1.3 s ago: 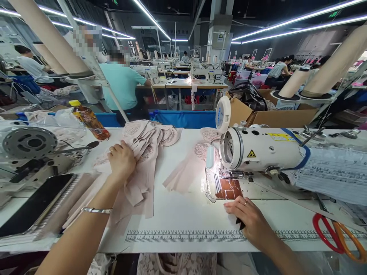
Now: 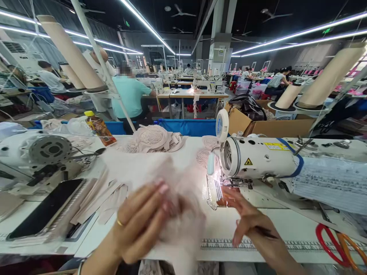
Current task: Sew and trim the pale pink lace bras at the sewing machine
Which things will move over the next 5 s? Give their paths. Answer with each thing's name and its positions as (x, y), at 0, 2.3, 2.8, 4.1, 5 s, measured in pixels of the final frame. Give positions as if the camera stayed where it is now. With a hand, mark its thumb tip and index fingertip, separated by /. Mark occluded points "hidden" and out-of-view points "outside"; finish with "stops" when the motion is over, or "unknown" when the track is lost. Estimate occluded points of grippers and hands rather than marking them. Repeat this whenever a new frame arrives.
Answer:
pale pink lace bra: (172, 210) (207, 230) (209, 221) (228, 227) (229, 231)
small black thread snips: (264, 231) hidden (234, 238) (231, 193) (227, 203)
left hand: (157, 201)/(156, 197) (199, 205)/(192, 227) (175, 179)/(164, 170) (224, 206)/(224, 192) (229, 214)/(226, 194)
right hand: (237, 223)/(234, 246) (203, 240)/(216, 255) (228, 236)/(235, 248) (228, 193)/(228, 192) (227, 195)/(224, 192)

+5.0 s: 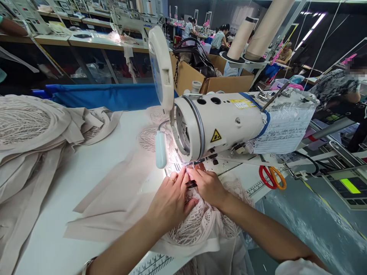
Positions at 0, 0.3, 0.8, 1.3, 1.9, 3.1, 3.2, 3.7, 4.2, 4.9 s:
pale pink lace bra: (200, 215) (199, 216) (199, 214) (200, 211) (194, 201) (192, 192) (192, 192) (190, 189) (190, 185) (190, 188)
small black thread snips: (192, 184) (191, 183) (190, 182) (195, 181) (191, 175) (199, 180) (198, 179) (198, 177) (201, 180) (207, 184)
left hand: (196, 197)/(189, 175) (195, 195)/(186, 171) (194, 192)/(185, 170) (186, 203)/(194, 185) (186, 193)/(185, 183) (191, 197)/(187, 181) (190, 198)/(188, 179) (188, 194)/(185, 175) (187, 192)/(184, 176) (189, 197)/(186, 177)
right hand: (190, 176)/(187, 173) (193, 177)/(184, 168) (194, 176)/(184, 167) (197, 177)/(185, 171) (196, 173)/(190, 175) (202, 178)/(187, 170) (202, 178)/(187, 169) (200, 175)/(187, 172) unknown

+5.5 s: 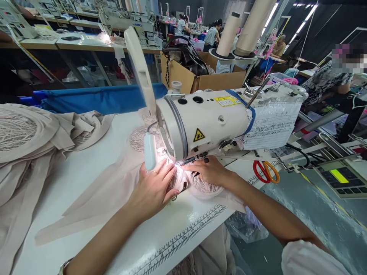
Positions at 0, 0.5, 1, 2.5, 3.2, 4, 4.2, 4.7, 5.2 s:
pale pink lace bra: (185, 180) (180, 174) stops
pale pink lace bra: (138, 139) (142, 134) (70, 146) outside outside outside outside hidden outside
small black thread snips: (196, 173) (207, 160) (165, 211) (198, 253) (229, 263) (227, 248) (230, 260) outside outside
left hand: (177, 184)/(176, 170) (141, 142)/(139, 135) outside/(47, 122) outside outside outside outside outside outside
right hand: (200, 169)/(183, 169) (204, 161)/(204, 155) (152, 211)/(163, 229) (183, 273)/(199, 274) outside outside/(233, 265) outside outside outside

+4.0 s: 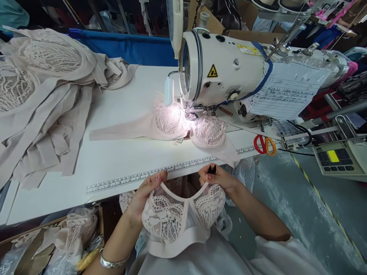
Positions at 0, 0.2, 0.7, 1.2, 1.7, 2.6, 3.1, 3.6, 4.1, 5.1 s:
pale pink lace bra: (182, 216) (183, 218) (211, 217) (193, 196) (190, 206) (187, 193) (196, 202) (199, 198) (204, 195) (205, 195)
small black thread snips: (212, 170) (211, 174) (235, 194) (214, 202) (234, 196) (232, 176) (215, 194) (222, 187) (227, 178) (220, 177)
left hand: (163, 177)/(157, 189) (167, 177)/(158, 189) (190, 198)/(191, 196) (187, 200)/(188, 198) (169, 192)/(166, 191) (163, 186)/(160, 188) (199, 196)/(198, 204) (194, 190)/(191, 200) (198, 191)/(194, 201) (209, 184)/(208, 184)
right hand: (206, 178)/(213, 183) (207, 186)/(206, 187) (220, 210)/(223, 212) (205, 189)/(198, 190) (223, 210)/(222, 208) (219, 177)/(221, 181) (199, 197)/(202, 195) (206, 195)/(208, 186) (211, 181)/(219, 183) (207, 181)/(206, 180)

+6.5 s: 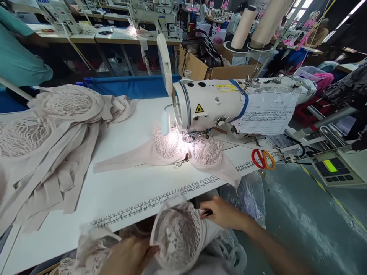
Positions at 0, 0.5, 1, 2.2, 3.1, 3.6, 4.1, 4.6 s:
pale pink lace bra: (181, 235) (187, 210) stops
small black thread snips: (206, 212) (204, 204) (207, 142) (197, 146) (201, 144) (199, 152) (197, 153) (196, 154)
left hand: (151, 237)/(149, 249) (177, 196)/(187, 188) (175, 166)/(184, 160) (183, 153)/(183, 151) (181, 159)/(188, 149) (181, 161)/(187, 149) (175, 157)/(185, 148) (173, 150)/(183, 144)
right hand: (203, 216)/(210, 220) (196, 196)/(199, 197) (202, 142)/(201, 142) (197, 148)/(195, 144) (196, 144)/(197, 144) (200, 149)/(187, 146) stops

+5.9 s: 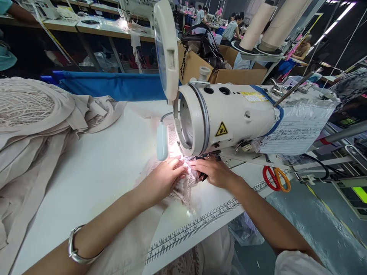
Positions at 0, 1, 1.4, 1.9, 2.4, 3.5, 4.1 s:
pale pink lace bra: (172, 177) (171, 176) (170, 171) (167, 168) (166, 166) (166, 164) (161, 160)
left hand: (182, 172)/(186, 174) (174, 174)/(185, 173) (174, 173)/(184, 171) (179, 172)/(182, 169) (187, 182)/(184, 183) (180, 179)/(189, 175) (173, 171)/(189, 166)

